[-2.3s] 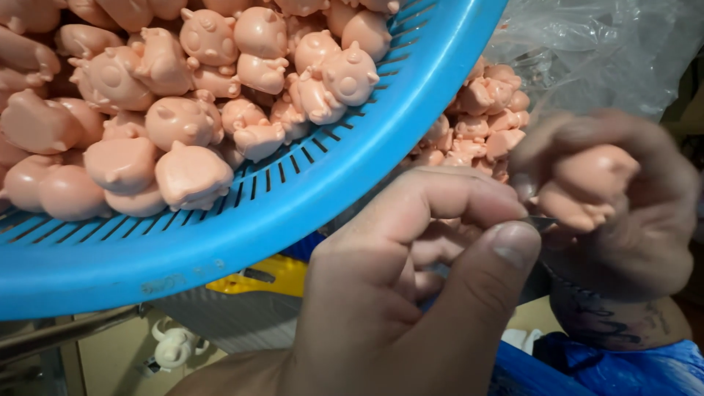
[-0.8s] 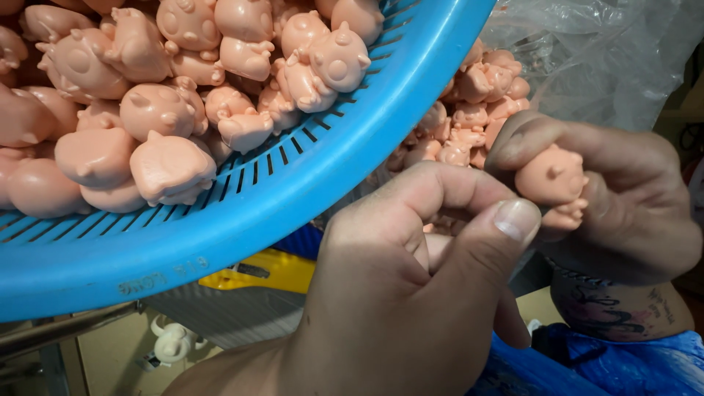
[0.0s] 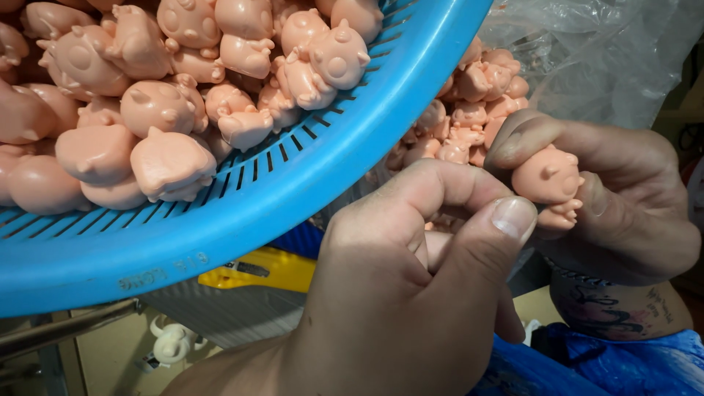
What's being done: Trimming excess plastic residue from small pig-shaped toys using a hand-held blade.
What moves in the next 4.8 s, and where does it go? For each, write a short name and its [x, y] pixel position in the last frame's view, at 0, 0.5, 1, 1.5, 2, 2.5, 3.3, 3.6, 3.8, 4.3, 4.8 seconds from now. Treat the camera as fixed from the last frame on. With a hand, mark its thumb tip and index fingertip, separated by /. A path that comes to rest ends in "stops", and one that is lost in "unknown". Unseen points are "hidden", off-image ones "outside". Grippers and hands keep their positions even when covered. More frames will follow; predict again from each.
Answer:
small metal blade: hidden [546, 218] [554, 223] [562, 228] [567, 238] [542, 242] [539, 241] [530, 238] [525, 234] [527, 230] [517, 220]
pink plastic pig toy: [549, 187] [554, 184] [557, 191] [568, 179] [576, 186] [583, 197] [585, 202] [580, 199] [576, 198] [576, 195] [587, 195]
left hand: [516, 217]/[517, 223] [516, 222]/[520, 232] [522, 223]/[521, 233] [523, 233]/[524, 239] [535, 226]/[531, 223] [558, 234]/[548, 225] [566, 231]/[562, 214] [566, 232]/[565, 217] [569, 231]/[574, 218] [575, 227]/[591, 225] [567, 238]/[569, 213]
right hand: [581, 187]/[507, 158] [590, 182]/[506, 161] [587, 191]/[507, 169] [600, 193]/[516, 151] [605, 199]/[522, 159] [609, 207]/[544, 152] [608, 206]/[535, 166] [602, 203]/[533, 163] [603, 201]/[530, 163] [619, 211]/[525, 166] [627, 205]/[523, 159]

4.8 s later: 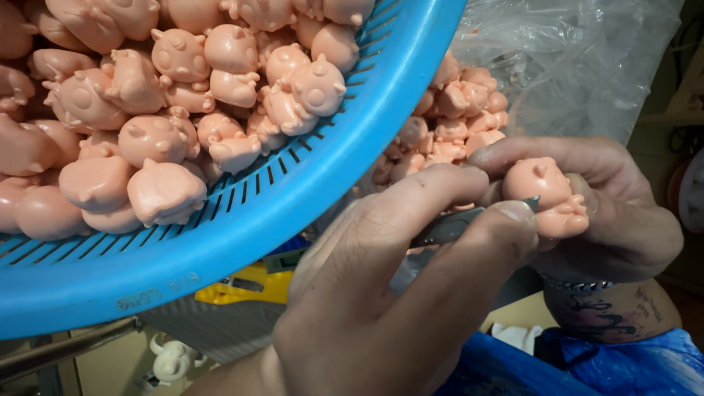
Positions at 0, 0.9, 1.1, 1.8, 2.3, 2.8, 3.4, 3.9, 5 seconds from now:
small metal blade: [468, 221] [491, 242] [496, 257] [485, 256] [474, 254] [476, 238] [507, 209] [523, 224] [549, 246]
pink plastic pig toy: [544, 197] [562, 216] [570, 206] [546, 201] [550, 197] [556, 182] [571, 190] [581, 197] [612, 186]
left hand: [513, 236]/[505, 214] [527, 229]/[517, 188] [523, 235]/[509, 189] [513, 233]/[487, 169] [503, 236]/[480, 152] [519, 243]/[501, 166] [498, 242]/[478, 172] [543, 248]/[529, 183] [518, 232]/[508, 181]
right hand: [575, 205]/[490, 166] [587, 225]/[546, 165] [592, 231]/[562, 157] [564, 234]/[561, 145] [555, 245]/[572, 162] [583, 219]/[568, 146] [628, 209]/[577, 155] [605, 230]/[585, 135] [615, 199]/[601, 124]

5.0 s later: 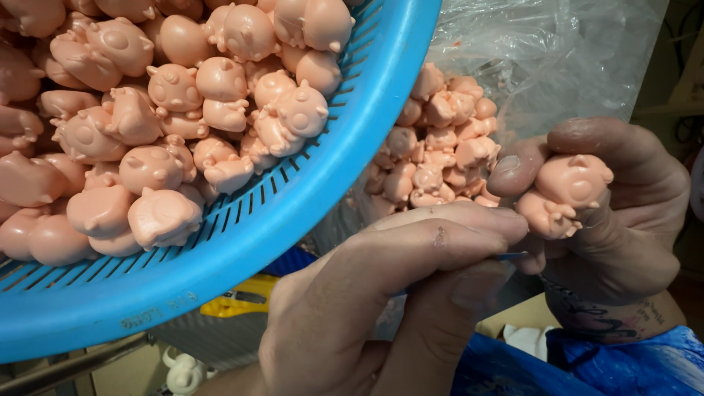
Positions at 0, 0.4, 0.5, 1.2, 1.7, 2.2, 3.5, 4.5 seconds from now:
small metal blade: [500, 256] [491, 254] [484, 249] [481, 214] [482, 220] [479, 204] [529, 245] [529, 246]
pink plastic pig toy: [564, 195] [508, 186] [421, 147] stops
pink plastic pig toy: hidden [562, 226] [587, 196] [509, 169] [526, 178] [518, 200] [546, 207] [533, 210]
left hand: [474, 243]/[461, 195] [472, 245]/[463, 202] [475, 248]/[465, 204] [477, 243]/[475, 208] [468, 240]/[473, 208] [469, 243]/[473, 212] [519, 261]/[523, 241] [528, 258]/[529, 243]
right hand: [584, 203]/[570, 128] [590, 212]/[542, 130] [624, 186]/[576, 107] [555, 190]/[540, 115] [542, 216]/[544, 124] [577, 216]/[524, 151] [569, 198]/[538, 151] [600, 213]/[525, 167]

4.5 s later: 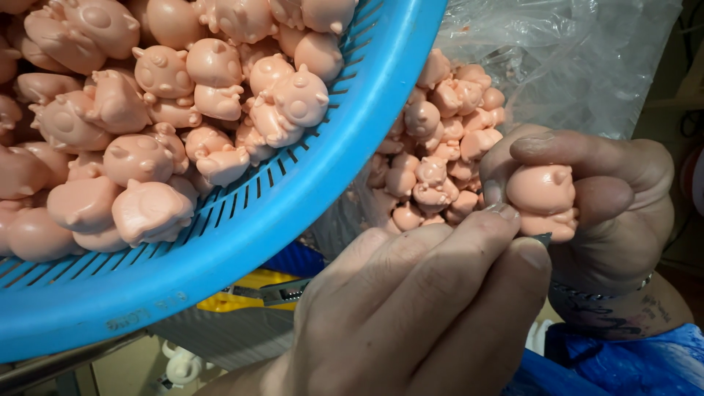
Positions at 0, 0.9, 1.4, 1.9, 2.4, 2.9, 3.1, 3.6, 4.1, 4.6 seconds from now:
small metal blade: [541, 239] [540, 241] [534, 237] [524, 234] [485, 245] [489, 219] [482, 215] [476, 208] [477, 212] [480, 214]
pink plastic pig toy: [542, 202] [536, 208] [534, 212] [528, 209] [525, 212] [519, 214] [509, 212] stops
left hand: [540, 252]/[542, 236] [545, 251]/[541, 236] [541, 258]/[542, 241] [523, 241]/[529, 233] [515, 237]/[523, 233] [502, 241]/[487, 228] [492, 239]/[478, 222] [482, 235]/[462, 212] [479, 233]/[458, 206] [479, 232]/[452, 198]
right hand: [616, 206]/[534, 157] [608, 213]/[523, 158] [599, 215]/[523, 167] [588, 209]/[504, 167] [579, 205]/[499, 173] [561, 180]/[496, 168] [554, 182]/[492, 168] [552, 182]/[489, 165] [542, 185]/[488, 168] [541, 185]/[486, 171]

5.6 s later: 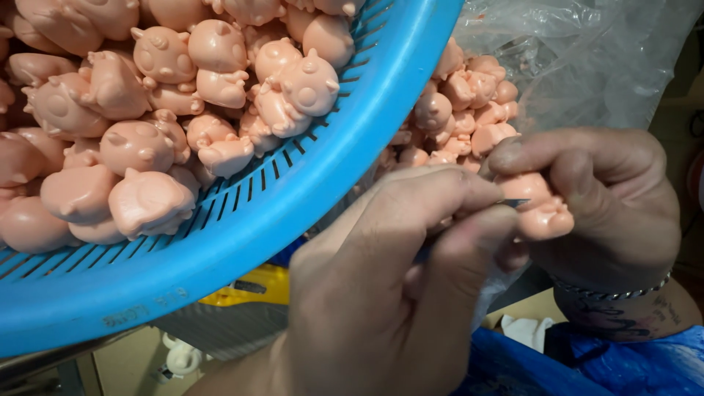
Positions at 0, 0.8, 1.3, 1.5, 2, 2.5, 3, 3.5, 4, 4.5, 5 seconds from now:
small metal blade: [512, 202] [496, 214] [486, 220] [495, 200] [499, 217] [497, 223] [510, 240] [512, 234] [513, 232] [505, 224] [503, 221]
pink plastic pig toy: [535, 206] [538, 215] [545, 165] [546, 168] [540, 193] [532, 197] [531, 197] [529, 202] [527, 197] [531, 200] [520, 209]
left hand: [495, 216]/[456, 162] [506, 225]/[453, 161] [542, 252]/[479, 182] [536, 260]/[476, 193] [491, 251]/[446, 200] [485, 250]/[451, 208] [494, 251]/[468, 218] [490, 255]/[475, 231] [493, 254]/[489, 242] [503, 253]/[498, 239] [505, 255]/[501, 237]
right hand: [576, 172]/[510, 166] [586, 181]/[510, 169] [608, 184]/[552, 101] [563, 217]/[559, 118] [534, 216]/[573, 158] [527, 226]/[565, 165] [525, 213]/[558, 167] [518, 217]/[554, 171] [519, 218]/[544, 176] [526, 219]/[542, 167] [566, 228]/[567, 200]

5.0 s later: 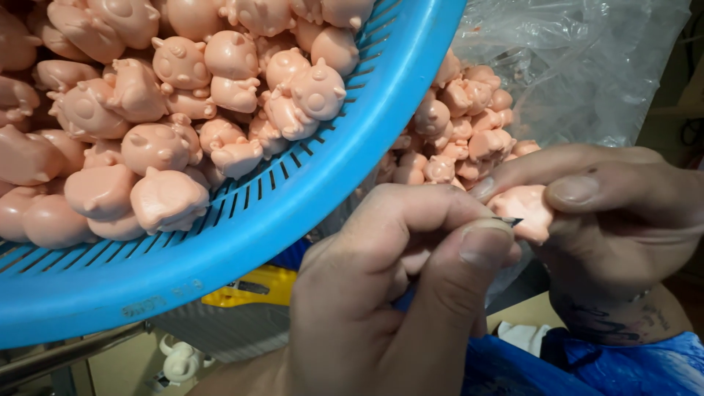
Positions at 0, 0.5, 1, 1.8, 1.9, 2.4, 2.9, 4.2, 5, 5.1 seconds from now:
small metal blade: [509, 221] [515, 217] [548, 228] [534, 230] [529, 224] [527, 220] [530, 226] [537, 224] [521, 209] [518, 211]
pink plastic pig toy: [523, 211] [547, 201] [551, 198] [544, 194] [542, 193] [545, 196] [539, 188] [537, 191] [566, 215] [562, 213]
left hand: [511, 254]/[507, 237] [511, 256]/[508, 234] [520, 261]/[519, 232] [522, 253]/[519, 215] [519, 250]/[516, 210] [517, 245]/[510, 204] [516, 248]/[511, 206] [525, 250]/[519, 210] [497, 234]/[505, 204] [495, 232]/[505, 209]
right hand: [566, 230]/[567, 202] [558, 227]/[583, 165] [554, 229]/[578, 168] [552, 225]/[558, 156] [547, 221]/[553, 159] [537, 221]/[565, 163] [542, 218]/[541, 148] [543, 223]/[533, 157] [561, 203]/[564, 174] [532, 198]/[569, 198]

